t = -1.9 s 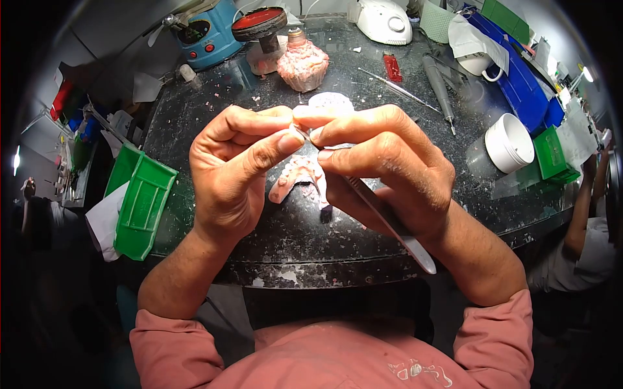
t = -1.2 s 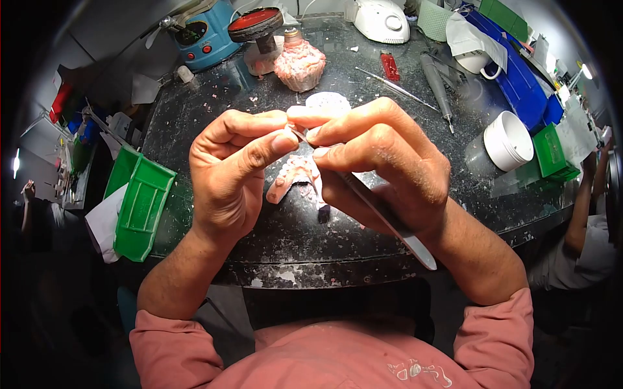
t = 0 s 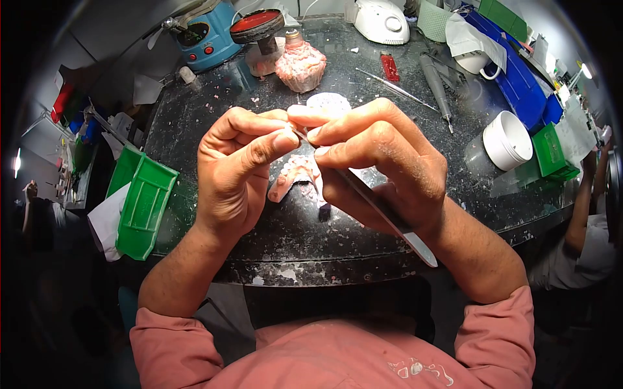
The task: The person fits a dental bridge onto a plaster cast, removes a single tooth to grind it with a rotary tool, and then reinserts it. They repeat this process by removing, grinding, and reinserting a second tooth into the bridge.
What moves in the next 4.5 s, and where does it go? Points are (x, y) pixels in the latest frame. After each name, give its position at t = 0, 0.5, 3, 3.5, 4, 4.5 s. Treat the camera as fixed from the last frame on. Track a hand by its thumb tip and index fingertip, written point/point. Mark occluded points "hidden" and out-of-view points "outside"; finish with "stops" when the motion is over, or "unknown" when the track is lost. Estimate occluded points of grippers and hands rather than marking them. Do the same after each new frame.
steel scalpel: (375, 201) (375, 198) (372, 103) stops
gray rotary handpiece: (435, 86) (435, 86) hidden hidden hidden (467, 105)
right hand: (318, 175)/(333, 156) (331, 160)/(335, 150) unknown

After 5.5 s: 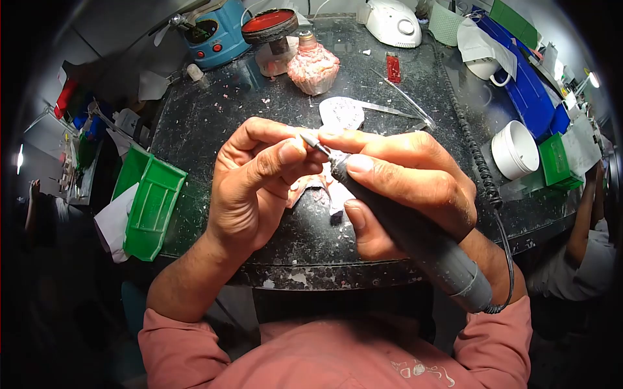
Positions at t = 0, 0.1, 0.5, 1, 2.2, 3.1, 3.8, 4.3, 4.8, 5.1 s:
small artificial tooth: (301, 139) (300, 139) (303, 141) (300, 140) (309, 137) (315, 139) (314, 135) (316, 138) (313, 136) (291, 106)
gray rotary handpiece: (414, 231) (414, 231) (416, 233) (423, 233) (432, 215) (424, 217) (435, 207) (433, 216) (425, 212) (386, 48)
left hand: (277, 149)/(286, 138) (277, 149)/(285, 137) (281, 150)/(285, 137) (282, 151)/(285, 136) (293, 149)/(295, 130) (296, 151)/(299, 129) (298, 144)/(299, 132) (296, 148)/(303, 127) (298, 143)/(308, 124) (271, 117)/(281, 100)
right hand: (344, 199)/(366, 163) (344, 199)/(366, 163) (344, 191)/(355, 172) (350, 199)/(370, 170) (354, 183)/(385, 142) (349, 195)/(376, 148) (360, 176)/(373, 146) (357, 189)/(386, 143) (354, 180)/(367, 148) (334, 43)/(346, 31)

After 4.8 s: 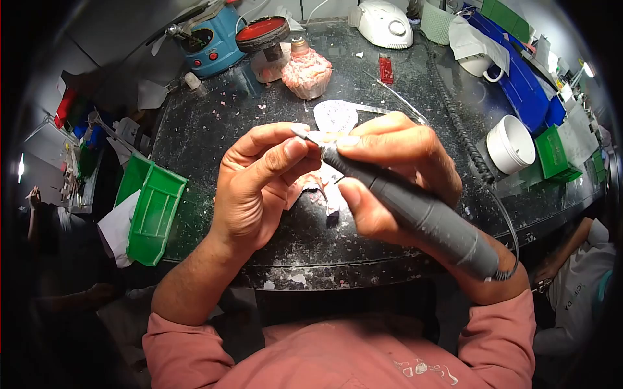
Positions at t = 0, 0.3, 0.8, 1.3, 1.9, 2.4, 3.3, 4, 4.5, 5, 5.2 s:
small artificial tooth: (305, 139) (284, 111) (286, 111) (288, 112) (281, 108) (271, 106) (279, 104) (277, 103) (282, 100) (278, 101) (270, 98)
gray rotary handpiece: (413, 206) (373, 50) (357, 79) (383, 54) (411, 61) (418, 67) (432, 77) (437, 50) (440, 30) (388, 60) (385, 62)
red lighter: (386, 69) (386, 69) (386, 69) (386, 69) (386, 69) (386, 69) (340, 59) (355, 75) stops
left hand: (291, 146)/(300, 128) (265, 123)/(274, 105) (267, 118)/(279, 104) (272, 119)/(284, 106) (263, 113)/(271, 103) (260, 112)/(269, 101) (262, 111)/(270, 101) (261, 112)/(269, 98) (261, 110)/(273, 96) (258, 109)/(268, 96) (253, 109)/(262, 94)
right hand: (345, 179)/(354, 147) (325, 48)/(336, 35) (319, 85)/(333, 60) (332, 44)/(335, 38) (403, 33)/(408, 55) (411, 57)/(437, 59) (340, 40)/(321, 42) (381, 56)/(397, 33) (409, 21)/(413, 33) (323, 46)/(331, 34) (321, 50)/(329, 43)

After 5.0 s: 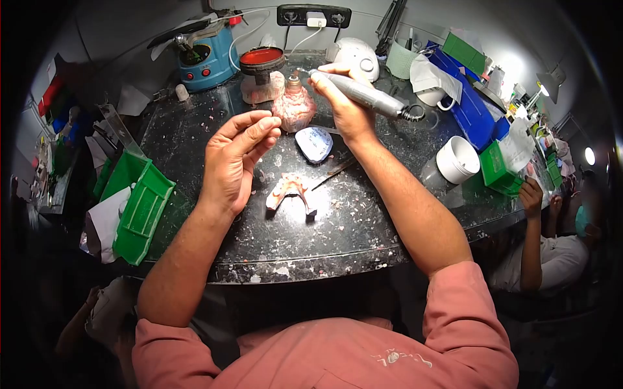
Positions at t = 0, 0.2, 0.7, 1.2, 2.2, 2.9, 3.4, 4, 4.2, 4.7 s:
small artificial tooth: (277, 119) (270, 116) (266, 115) (270, 117) (282, 121) (262, 118) (264, 120) (262, 124) stops
gray rotary handpiece: (362, 94) (360, 96) (360, 95) (359, 95) (357, 99) (337, 179) (333, 184) (343, 179) stops
left hand: (262, 122)/(268, 114) (257, 123)/(264, 111) (254, 119)/(260, 110) (257, 121)/(264, 113) (263, 123)/(268, 117) (250, 121)/(252, 109) stops
right hand: (313, 79)/(320, 70) (312, 83)/(318, 78) (315, 82)/(320, 74) (313, 82)/(320, 77) (313, 86)/(321, 76) (283, 146)/(292, 124) (282, 148)/(288, 126) stops

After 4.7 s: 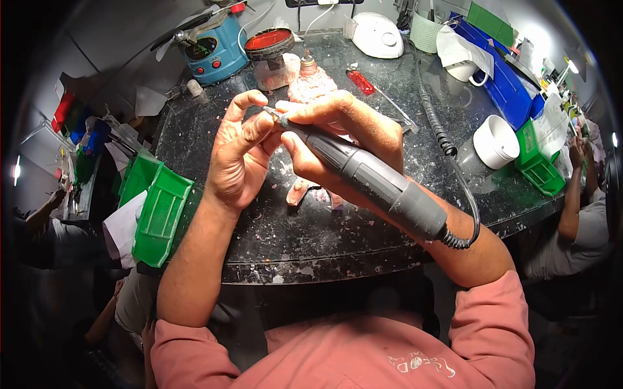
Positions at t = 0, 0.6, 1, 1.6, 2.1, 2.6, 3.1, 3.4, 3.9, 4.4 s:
small artificial tooth: (272, 115) (272, 114) (271, 111) (274, 103) (275, 103) (277, 104) (273, 102) (278, 102) stops
gray rotary handpiece: (363, 173) (363, 168) (361, 167) (377, 153) (377, 147) (382, 138) (387, 135) (380, 140) stops
left hand: (263, 121)/(259, 97) (264, 118)/(262, 95) (260, 117)/(259, 90) (261, 115)/(267, 102) (261, 115)/(269, 102) (262, 114)/(257, 91) (259, 110)/(268, 93) (262, 112)/(272, 95) (260, 113)/(269, 102) (266, 115)/(253, 98)
right hand: (294, 141)/(298, 118) (295, 142)/(299, 118) (287, 146)/(295, 116) (301, 127)/(316, 102) (306, 124)/(319, 101) (303, 125)/(315, 104) (311, 110)/(323, 91) (300, 120)/(318, 94) (303, 120)/(318, 97) (301, 128)/(312, 106)

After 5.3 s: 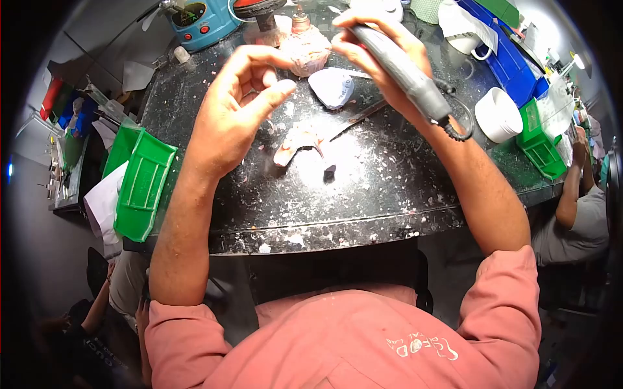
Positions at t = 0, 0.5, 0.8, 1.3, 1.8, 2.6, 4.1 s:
gray rotary handpiece: (401, 71) (418, 87) (396, 127) (400, 116) (403, 115) (408, 106) (404, 116)
pink arch-shaped dental cast with bridge: (304, 141) (302, 108) (283, 98) (284, 86) (291, 80) (294, 83) (289, 85)
left hand: (290, 82)/(291, 67) (299, 103)/(296, 96) (269, 76)/(295, 79) (257, 61)/(290, 64) (248, 61)/(289, 59) (253, 64)/(290, 61) (245, 65)/(283, 56)
right hand: (340, 48)/(341, 24) (345, 62)/(344, 37) (325, 99)/(319, 76) (328, 95)/(323, 68) (329, 90)/(324, 66) (327, 92)/(321, 65) (318, 94)/(315, 58)

